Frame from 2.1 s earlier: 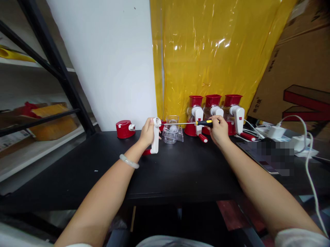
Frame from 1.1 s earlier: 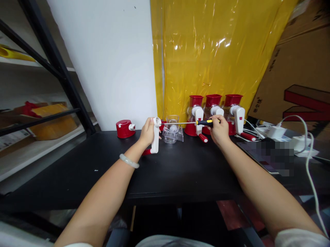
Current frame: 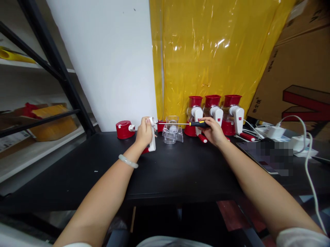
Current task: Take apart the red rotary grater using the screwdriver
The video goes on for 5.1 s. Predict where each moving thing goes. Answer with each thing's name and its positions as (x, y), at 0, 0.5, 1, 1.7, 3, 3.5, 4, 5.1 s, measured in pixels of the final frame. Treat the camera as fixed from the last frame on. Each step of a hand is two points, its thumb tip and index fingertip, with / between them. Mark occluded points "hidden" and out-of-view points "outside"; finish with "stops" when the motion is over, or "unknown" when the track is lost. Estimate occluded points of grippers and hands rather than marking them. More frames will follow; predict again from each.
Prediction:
black and yellow screwdriver: (190, 124) (190, 124) (191, 124) (194, 122) (198, 126) (198, 126) hidden (190, 126)
white crank handle with red grip: (152, 136) (152, 136) (153, 136) (153, 136) (160, 154) (163, 156) (153, 131) (144, 124)
small metal screw: hidden hidden hidden (168, 149) (171, 154) (175, 157) hidden (177, 153)
left hand: (149, 119)/(152, 120) (149, 119)/(152, 120) (150, 120)/(153, 120) (151, 120)/(154, 122) (169, 152)/(172, 146) (173, 153)/(175, 147) (161, 126)/(157, 119) (154, 119)/(146, 117)
right hand: (205, 120)/(203, 121) (205, 122)/(204, 121) (202, 123)/(204, 119) (204, 120)/(204, 121) (210, 118)/(211, 123) (210, 118)/(211, 123) unknown

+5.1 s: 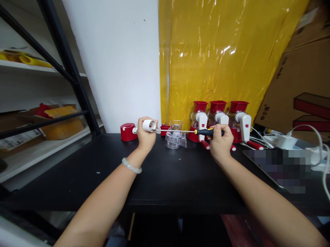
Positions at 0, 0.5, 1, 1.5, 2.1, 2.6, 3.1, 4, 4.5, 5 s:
white crank handle with red grip: (148, 128) (149, 127) (156, 128) (156, 131) (156, 134) (154, 141) (153, 144) (154, 141) (152, 144) (153, 141)
left hand: (158, 123)/(151, 121) (156, 126)/(150, 121) (162, 131)/(158, 121) (161, 125)/(161, 124) (162, 126)/(162, 127) (162, 126)/(162, 130) stops

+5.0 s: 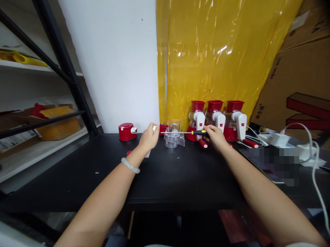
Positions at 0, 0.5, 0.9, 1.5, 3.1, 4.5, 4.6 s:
right hand: (203, 126)/(204, 132) (205, 126)/(207, 135) (207, 125)/(206, 132) (204, 127)/(203, 131) (208, 124)/(209, 125) (205, 126)/(204, 127) (206, 125)/(204, 127)

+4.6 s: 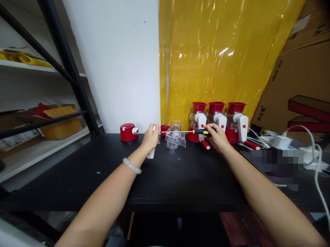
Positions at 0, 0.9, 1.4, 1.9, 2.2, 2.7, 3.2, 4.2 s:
right hand: (207, 126)/(205, 128) (207, 126)/(207, 127) (207, 127)/(207, 126) (207, 128)/(205, 123) (212, 122)/(204, 123) (208, 125)/(206, 125) (208, 127)/(208, 122) (208, 125)/(205, 127)

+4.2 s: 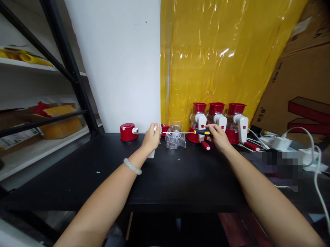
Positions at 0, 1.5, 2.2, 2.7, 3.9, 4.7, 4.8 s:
right hand: (209, 125)/(206, 128) (205, 128)/(204, 129) (206, 131)/(208, 125) (210, 119)/(205, 127) (212, 124)/(207, 133) (210, 129)/(208, 130) (212, 126)/(208, 132)

